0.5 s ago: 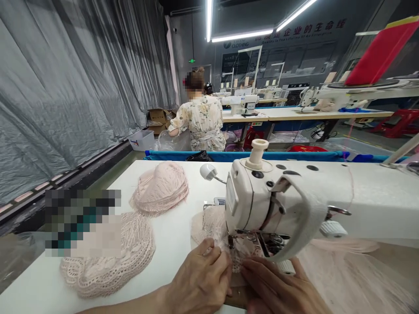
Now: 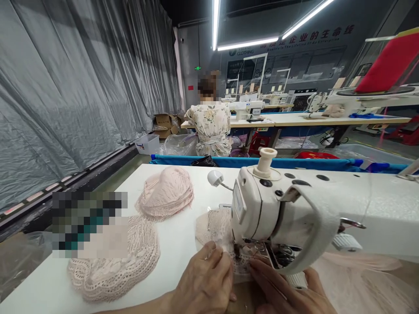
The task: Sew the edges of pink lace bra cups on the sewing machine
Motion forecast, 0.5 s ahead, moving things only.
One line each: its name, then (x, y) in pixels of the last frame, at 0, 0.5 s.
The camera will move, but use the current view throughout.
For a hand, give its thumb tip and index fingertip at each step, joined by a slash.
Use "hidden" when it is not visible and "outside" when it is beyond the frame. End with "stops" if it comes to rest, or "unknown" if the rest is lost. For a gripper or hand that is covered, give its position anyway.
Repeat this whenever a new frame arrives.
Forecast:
pink lace bra cup: (221, 237) (216, 227)
left hand: (257, 283)/(246, 266) (235, 289)/(222, 244)

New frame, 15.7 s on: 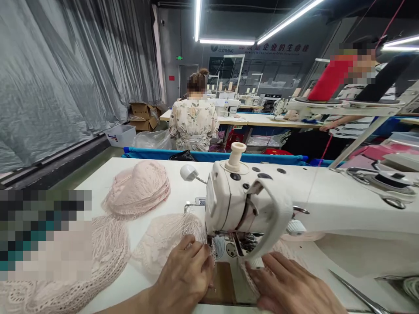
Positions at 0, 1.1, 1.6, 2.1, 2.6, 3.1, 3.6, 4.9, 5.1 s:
pink lace bra cup: (278, 266) (260, 253) (260, 252) (261, 252) (264, 253) (263, 253) hidden hidden (260, 254)
left hand: (234, 268)/(224, 266) (225, 252)/(220, 271) (226, 254)/(221, 268) (223, 252)/(220, 268) (224, 253)/(221, 267) (223, 252)/(219, 271) (225, 256)/(222, 268) stops
right hand: (269, 282)/(261, 273) (250, 262)/(237, 249) unknown

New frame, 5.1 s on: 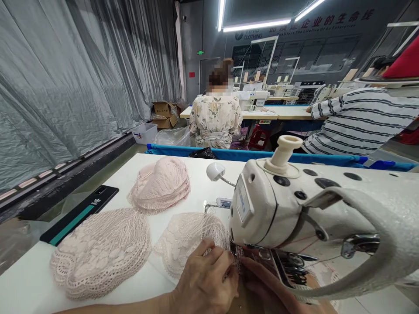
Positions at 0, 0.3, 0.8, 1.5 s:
left hand: (248, 265)/(245, 277) (249, 265)/(246, 276) (252, 266)/(251, 271) (258, 280)/(251, 270)
right hand: (276, 280)/(259, 257) (273, 282)/(258, 256) (275, 285)/(261, 257) (276, 285)/(264, 264)

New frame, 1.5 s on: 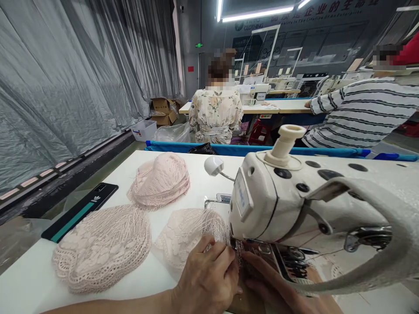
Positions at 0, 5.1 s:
left hand: (258, 273)/(251, 264) (249, 255)/(253, 261)

